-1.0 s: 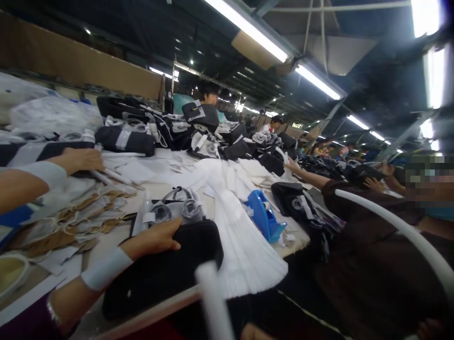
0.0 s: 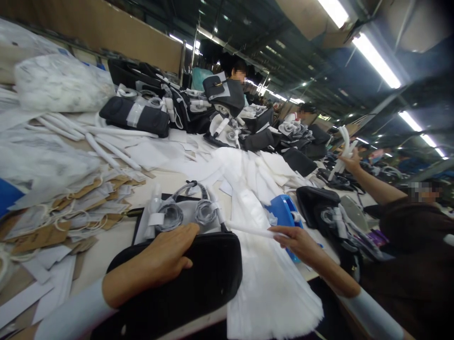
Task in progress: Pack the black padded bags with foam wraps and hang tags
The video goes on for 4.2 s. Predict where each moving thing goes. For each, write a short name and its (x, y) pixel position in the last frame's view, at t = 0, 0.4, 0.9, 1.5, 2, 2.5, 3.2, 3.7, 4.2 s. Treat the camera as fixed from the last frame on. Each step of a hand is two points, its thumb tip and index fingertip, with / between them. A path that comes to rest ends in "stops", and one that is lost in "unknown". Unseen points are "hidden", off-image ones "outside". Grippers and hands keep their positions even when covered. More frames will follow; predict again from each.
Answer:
white foam tube: (251, 230) (237, 229) hidden hidden hidden hidden hidden hidden hidden
black padded bag with wrapped handles: (183, 264) (181, 266) (184, 246) (184, 256) (184, 269) (184, 268) (181, 273) (183, 265) (182, 260)
left hand: (186, 263)/(198, 239) (186, 262)/(199, 234) (181, 258)/(197, 229) (178, 269)/(199, 242) (184, 267)/(196, 251) (186, 264)/(199, 249) (185, 264)/(199, 238) (183, 246)/(196, 236) (183, 246)/(192, 239)
right hand: (274, 236)/(268, 233) (254, 231)/(246, 228) (234, 235)/(226, 229) (240, 241)/(231, 239) (229, 232)/(226, 233) (228, 236)/(228, 240) (235, 223)/(224, 222) (215, 239)/(225, 222) (198, 263)/(190, 242)

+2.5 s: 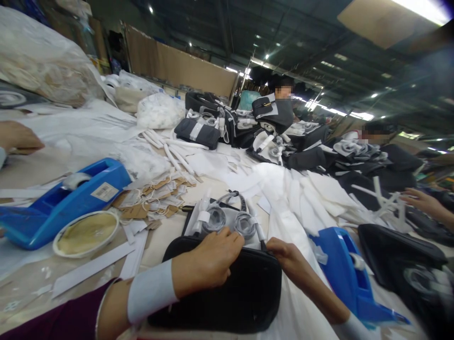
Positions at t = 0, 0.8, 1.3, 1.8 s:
left hand: (224, 267)/(237, 256) (222, 266)/(237, 246) (221, 248)/(233, 243) (221, 249)/(228, 245)
right hand: (266, 254)/(265, 259) (276, 242)/(263, 237) (252, 252)/(262, 238) (234, 270)/(230, 247)

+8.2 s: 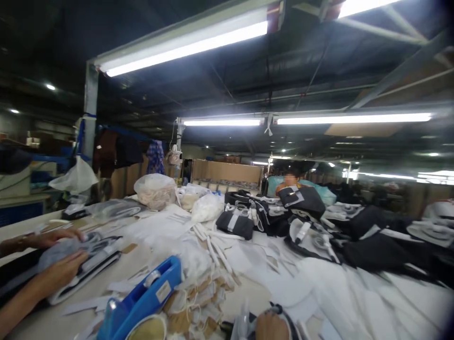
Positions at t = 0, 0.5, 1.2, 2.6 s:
black padded bag with wrapped handles: (259, 329) outside outside outside
left hand: (288, 333)/(289, 330) (282, 326)/(289, 334) (283, 324)/(287, 333) (290, 330)/(294, 333)

